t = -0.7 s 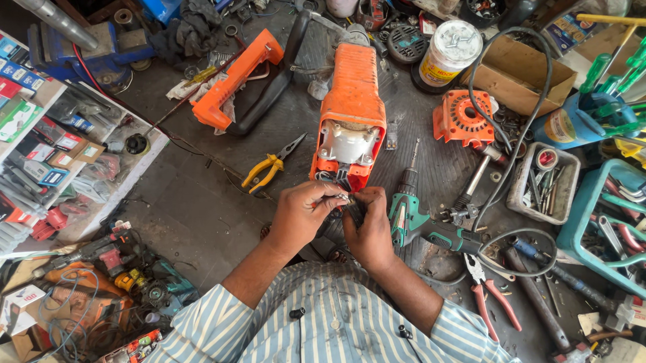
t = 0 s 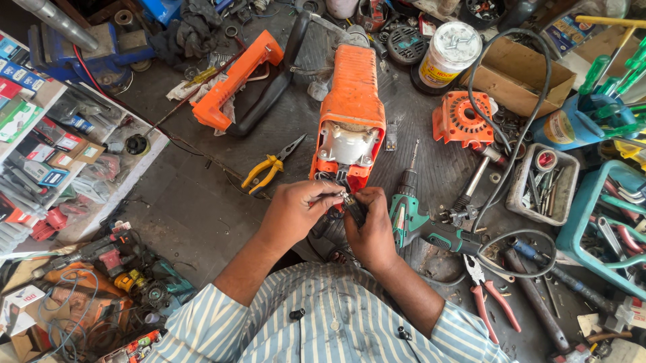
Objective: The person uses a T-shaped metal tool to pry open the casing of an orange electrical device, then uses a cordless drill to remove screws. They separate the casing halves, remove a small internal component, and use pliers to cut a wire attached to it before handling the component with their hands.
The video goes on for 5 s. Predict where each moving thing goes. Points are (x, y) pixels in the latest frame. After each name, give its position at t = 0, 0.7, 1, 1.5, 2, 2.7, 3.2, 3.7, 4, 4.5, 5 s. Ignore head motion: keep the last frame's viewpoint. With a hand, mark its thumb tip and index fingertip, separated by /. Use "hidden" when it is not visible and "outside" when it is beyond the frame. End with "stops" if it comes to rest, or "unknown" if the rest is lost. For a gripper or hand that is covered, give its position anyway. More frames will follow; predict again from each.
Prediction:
small black switch with wires: (352, 205) (352, 203) (348, 212) (345, 207) (349, 207) (342, 208) (341, 210) (341, 207) (340, 209) (341, 208) (345, 207)
right hand: (349, 211)/(361, 196) (349, 211)/(362, 195) (344, 219)/(360, 202) (342, 217)/(349, 197) (346, 217)/(349, 198) (342, 217)/(346, 197) (340, 219)/(345, 200) (339, 219)/(347, 199) (339, 218)/(344, 198) (339, 216)/(345, 198) (344, 220)/(351, 211)

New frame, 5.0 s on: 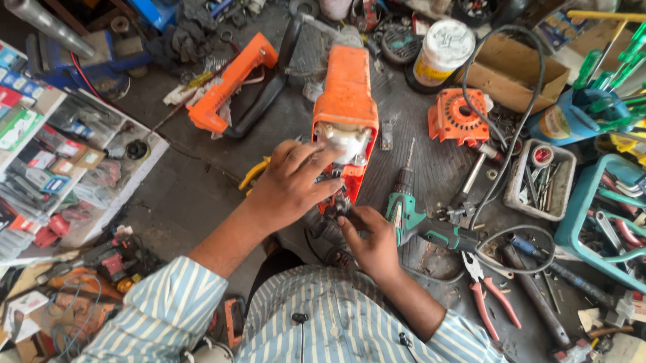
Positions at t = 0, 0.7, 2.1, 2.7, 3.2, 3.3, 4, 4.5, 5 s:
small black switch with wires: (342, 207) (346, 203) (320, 186) stops
left hand: (334, 189)/(335, 181) (339, 191)/(345, 180) (332, 208)/(298, 179) (335, 196)/(305, 157) (336, 192)/(305, 154) (336, 192)/(305, 153) (339, 203)/(308, 161) stops
right hand: (342, 220)/(349, 210) (340, 218)/(354, 198) (333, 208)/(350, 203) (343, 200)/(349, 195) (344, 197)/(352, 196) (344, 199)/(352, 198) (342, 203)/(363, 193) (342, 206)/(364, 170) (342, 203)/(362, 174)

